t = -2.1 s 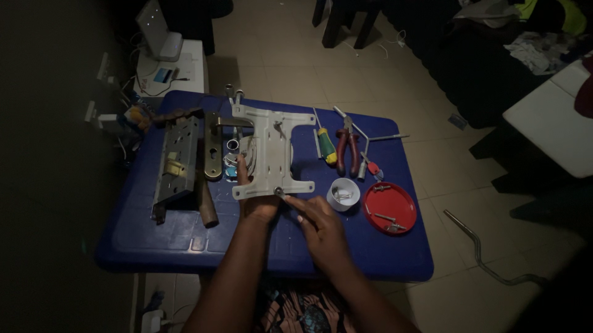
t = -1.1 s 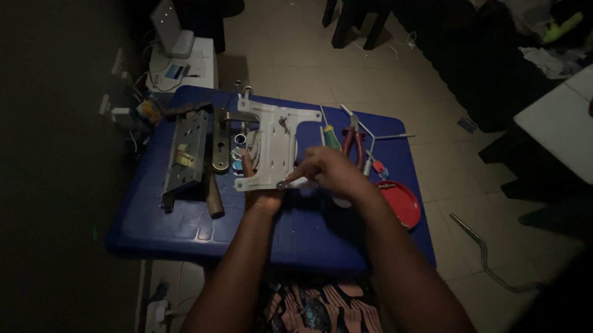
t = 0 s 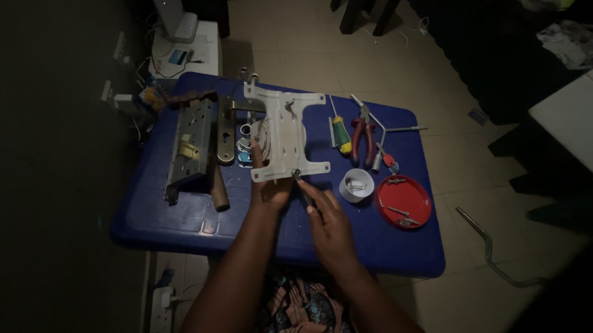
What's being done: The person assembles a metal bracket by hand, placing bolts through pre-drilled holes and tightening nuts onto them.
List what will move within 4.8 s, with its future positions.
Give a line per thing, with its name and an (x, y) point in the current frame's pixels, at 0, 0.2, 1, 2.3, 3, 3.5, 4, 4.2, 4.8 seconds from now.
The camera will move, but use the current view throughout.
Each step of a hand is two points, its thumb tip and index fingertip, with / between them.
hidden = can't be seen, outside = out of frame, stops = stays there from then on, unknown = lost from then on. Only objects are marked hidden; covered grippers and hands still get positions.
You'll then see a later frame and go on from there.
small ring spanner: (304, 190) (303, 189) (305, 177) (299, 191) (304, 170) (317, 174) (313, 183) (309, 186) (301, 188)
right hand: (310, 208)/(303, 180) (308, 207)/(302, 180) (331, 185)/(307, 180) (307, 212)/(299, 182) (311, 163)/(297, 169) (332, 192)/(318, 167) (322, 205)/(313, 176) (318, 207)/(309, 177) (310, 210)/(300, 181)

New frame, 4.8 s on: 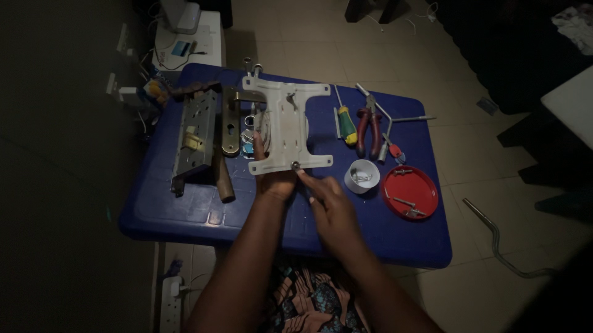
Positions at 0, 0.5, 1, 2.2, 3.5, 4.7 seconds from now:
small ring spanner: (304, 179) (300, 167) (307, 163) (319, 182) (307, 183) (303, 163)
right hand: (314, 202)/(303, 172) (317, 165)/(296, 164) (336, 161)/(306, 159) (329, 202)/(320, 173) (314, 203)/(305, 175) (316, 155)/(303, 156)

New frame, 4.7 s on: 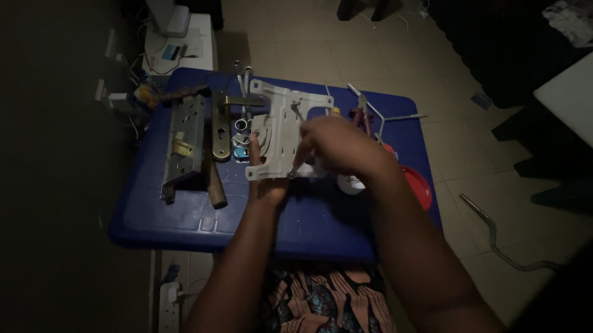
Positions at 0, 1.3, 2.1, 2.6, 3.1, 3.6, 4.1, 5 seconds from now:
small ring spanner: (297, 166) (304, 188) (301, 176) (293, 167) (306, 181) (298, 186) (301, 184) (313, 154)
right hand: (311, 157)/(297, 160) (312, 207)/(300, 179) (318, 178)/(300, 178) (298, 156)/(286, 161) (316, 199)/(302, 173) (306, 209)/(295, 177) (308, 204)/(297, 175) (343, 170)/(312, 153)

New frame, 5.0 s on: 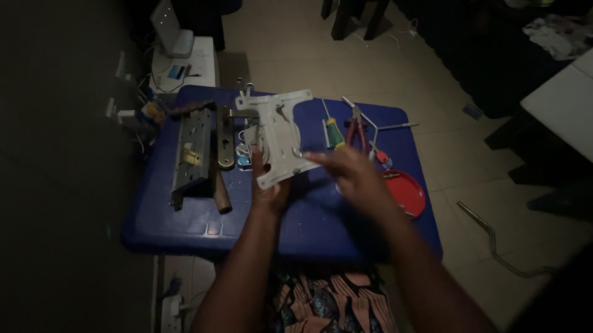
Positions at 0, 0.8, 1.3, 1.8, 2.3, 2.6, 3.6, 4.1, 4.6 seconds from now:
small ring spanner: (309, 158) (309, 183) (306, 177) (301, 168) (316, 168) (303, 182) (302, 162) (314, 169) (309, 178)
right hand: (338, 173)/(308, 157) (317, 199)/(308, 181) (321, 191)/(308, 177) (325, 163)/(301, 166) (330, 191)/(320, 169) (312, 199)/(302, 174) (317, 164)/(302, 159) (327, 186)/(315, 165) (321, 195)/(308, 172)

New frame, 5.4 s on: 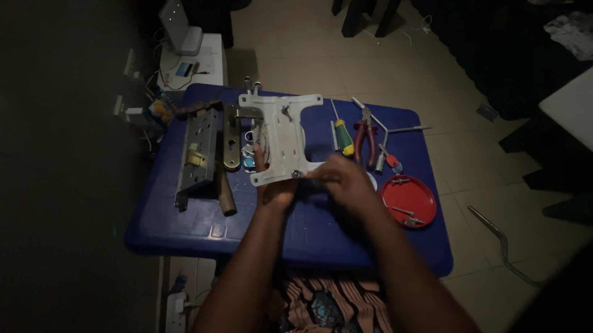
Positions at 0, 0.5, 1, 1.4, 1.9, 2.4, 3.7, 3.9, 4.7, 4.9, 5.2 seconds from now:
small ring spanner: (310, 177) (303, 168) (321, 177) (315, 185) (311, 185) (305, 174) (306, 187) (306, 185) (304, 173) (318, 163) (312, 182)
right hand: (320, 185)/(312, 177) (309, 159)/(299, 159) (330, 189)/(318, 170) (324, 195)/(311, 177) (322, 194)/(308, 178) (322, 173)/(299, 173) (318, 199)/(303, 178) (321, 193)/(303, 180) (331, 169)/(300, 171) (338, 171)/(311, 156) (322, 193)/(307, 171)

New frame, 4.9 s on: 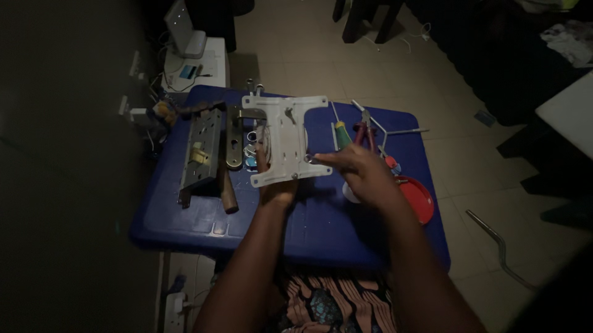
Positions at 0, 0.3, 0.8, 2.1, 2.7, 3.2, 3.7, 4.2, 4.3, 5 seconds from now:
small ring spanner: (322, 162) (315, 180) (310, 184) (306, 164) (316, 178) (311, 183) (310, 183) (307, 173) (306, 172) (314, 181)
right hand: (341, 170)/(315, 155) (325, 192)/(310, 169) (319, 197)/(307, 173) (325, 159)/(305, 161) (329, 187)/(313, 169) (325, 192)/(308, 175) (321, 192)/(306, 172) (319, 167)/(303, 167) (317, 168)/(302, 166) (324, 193)/(311, 169)

